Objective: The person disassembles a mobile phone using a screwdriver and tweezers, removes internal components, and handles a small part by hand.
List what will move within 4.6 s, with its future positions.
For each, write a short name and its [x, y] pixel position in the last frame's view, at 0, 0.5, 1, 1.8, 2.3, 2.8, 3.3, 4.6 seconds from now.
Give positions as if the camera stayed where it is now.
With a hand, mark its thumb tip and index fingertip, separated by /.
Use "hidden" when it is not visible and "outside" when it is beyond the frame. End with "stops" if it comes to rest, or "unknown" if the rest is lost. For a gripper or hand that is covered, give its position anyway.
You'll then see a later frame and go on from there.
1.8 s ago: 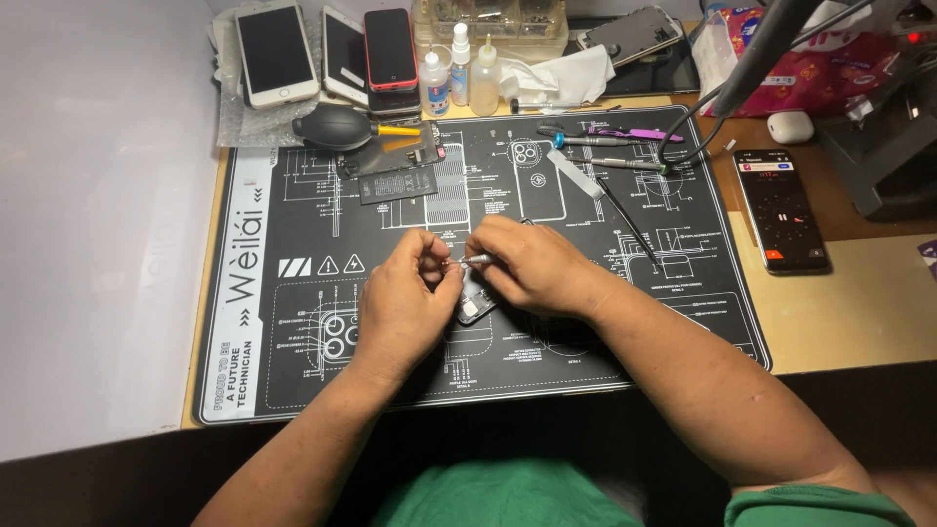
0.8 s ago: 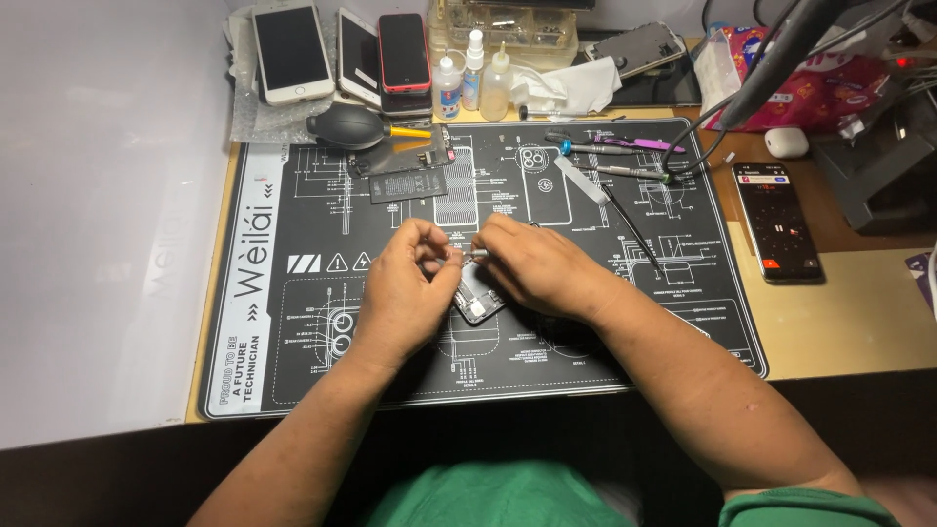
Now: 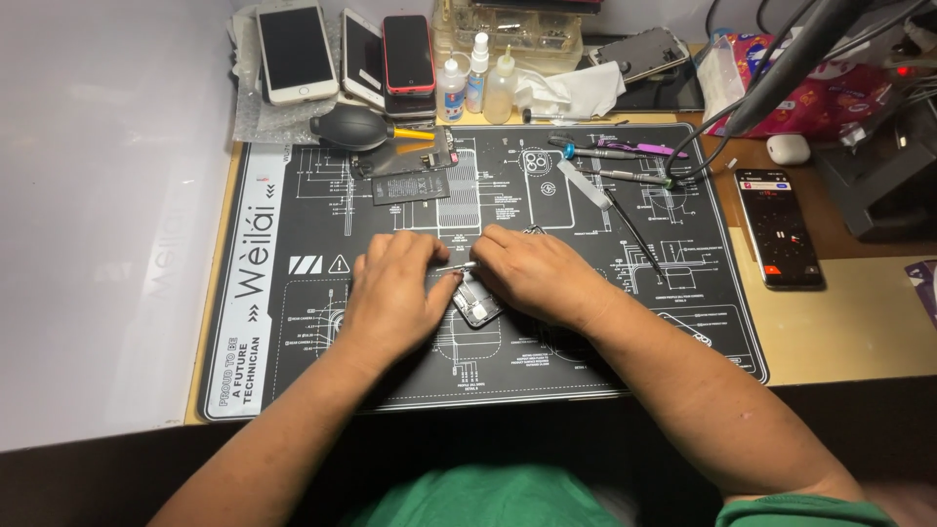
silver precision screwdriver with red cap: [470, 265] [470, 265] [502, 235] [560, 181] [552, 189] [537, 205] [531, 206] [563, 173]
left hand: [451, 283]/[444, 261] [460, 276]/[453, 275] [458, 271]/[455, 276] [459, 269]/[454, 275] [458, 272]/[455, 279] [459, 273]/[455, 279] [455, 268]/[453, 278] [449, 200]/[458, 189]
right hand: [484, 269]/[489, 263] [482, 267]/[488, 259] [521, 233]/[517, 200] [545, 199]/[540, 184] [536, 189]/[527, 175] [520, 204]/[504, 186] [519, 208]/[501, 188] [533, 175]/[523, 160]

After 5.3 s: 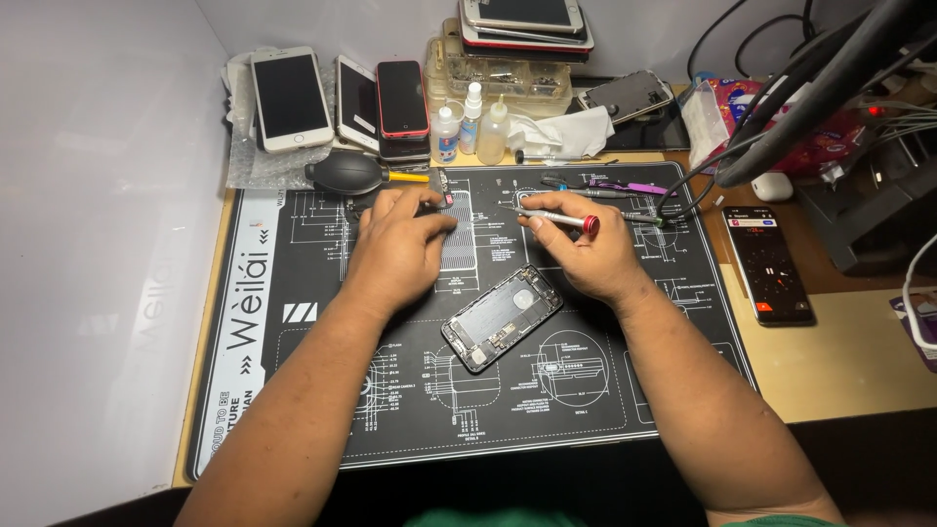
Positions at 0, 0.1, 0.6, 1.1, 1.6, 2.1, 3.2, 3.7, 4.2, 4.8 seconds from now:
silver precision screwdriver with red cap: [558, 218] [557, 219] [546, 228] [543, 229] [546, 223] [538, 230] stops
left hand: [438, 238]/[451, 233] [444, 243]/[454, 240] [446, 246]/[449, 241] [456, 228]/[453, 229] [451, 201]/[465, 207] [463, 196]/[474, 203] stops
right hand: [533, 220]/[521, 202] [534, 221]/[521, 203] [524, 229]/[514, 215] [520, 230]/[510, 216] [510, 220]/[502, 206] [512, 222]/[508, 212] [510, 226]/[507, 212] [506, 229]/[503, 215] stops

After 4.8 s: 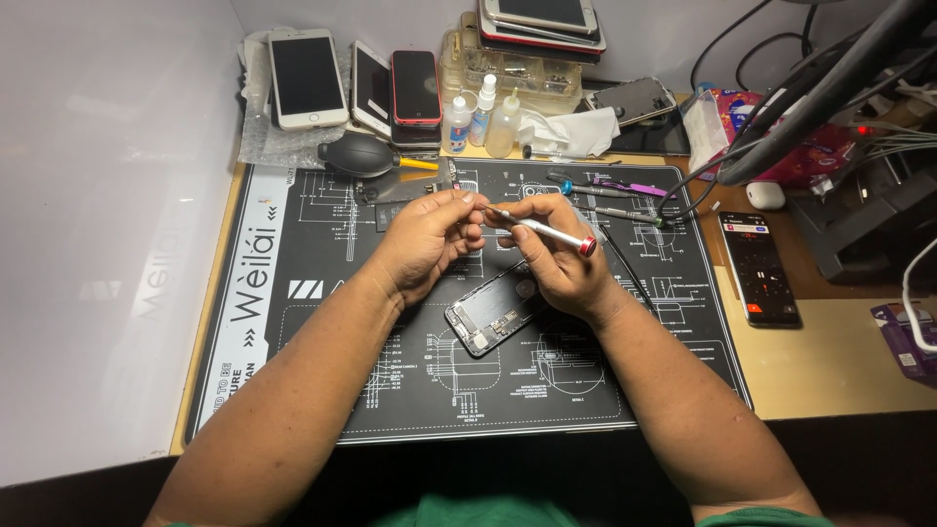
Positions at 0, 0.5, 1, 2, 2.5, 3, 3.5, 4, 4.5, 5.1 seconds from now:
silver precision screwdriver with red cap: [546, 231] [568, 272] [548, 335] [517, 331] [518, 331] [519, 330] [507, 315] [506, 316] [505, 319] [529, 324]
left hand: [475, 195]/[489, 202] [446, 237]/[446, 241] [472, 296]/[464, 290] [473, 290]/[465, 294] [474, 290]/[466, 296] [475, 289]/[467, 293] [476, 290]/[468, 296] [478, 291]/[469, 298] [476, 295]/[470, 302] [460, 286]/[469, 283]
right hand: [517, 228]/[514, 214] [532, 273]/[525, 245] [532, 349]/[519, 304] [520, 338]/[513, 323] [520, 340]/[513, 323] [522, 337]/[514, 322] [518, 331]/[505, 317] [518, 320]/[520, 330] [511, 326]/[512, 327] [525, 326]/[527, 320]

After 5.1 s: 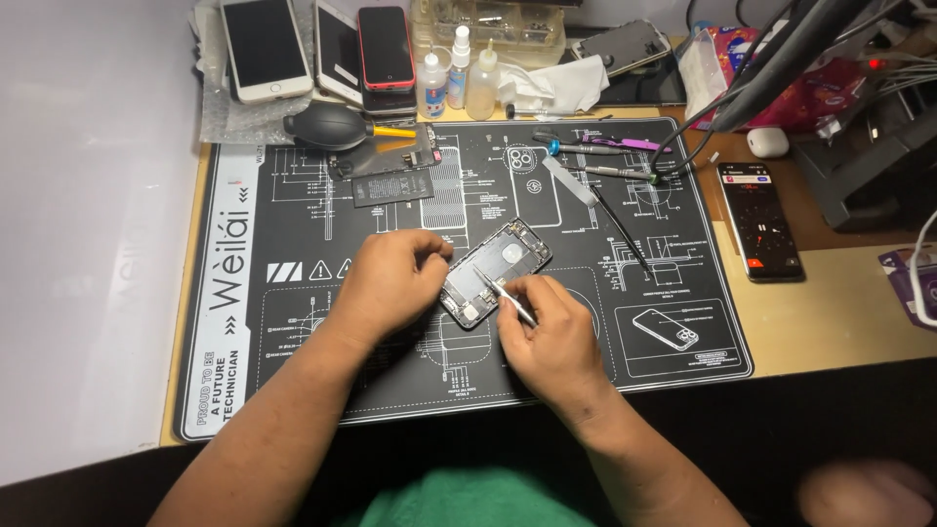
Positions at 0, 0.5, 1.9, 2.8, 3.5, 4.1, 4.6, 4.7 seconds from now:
silver precision screwdriver with red cap: [509, 300] [546, 129] [547, 162] [585, 137] [555, 149] [561, 145] [556, 150] [553, 150]
left hand: [436, 264]/[447, 261] [434, 168]/[439, 164] [416, 157]/[419, 168] [427, 142]/[427, 155] [450, 144]/[464, 163] [462, 146]/[477, 166] stops
right hand: [505, 302]/[507, 295] [547, 137]/[546, 124] [550, 164]/[543, 139] [565, 148]/[573, 104] [518, 162]/[523, 149] [517, 154]/[524, 141] [516, 156]/[521, 144] [512, 158]/[517, 147]

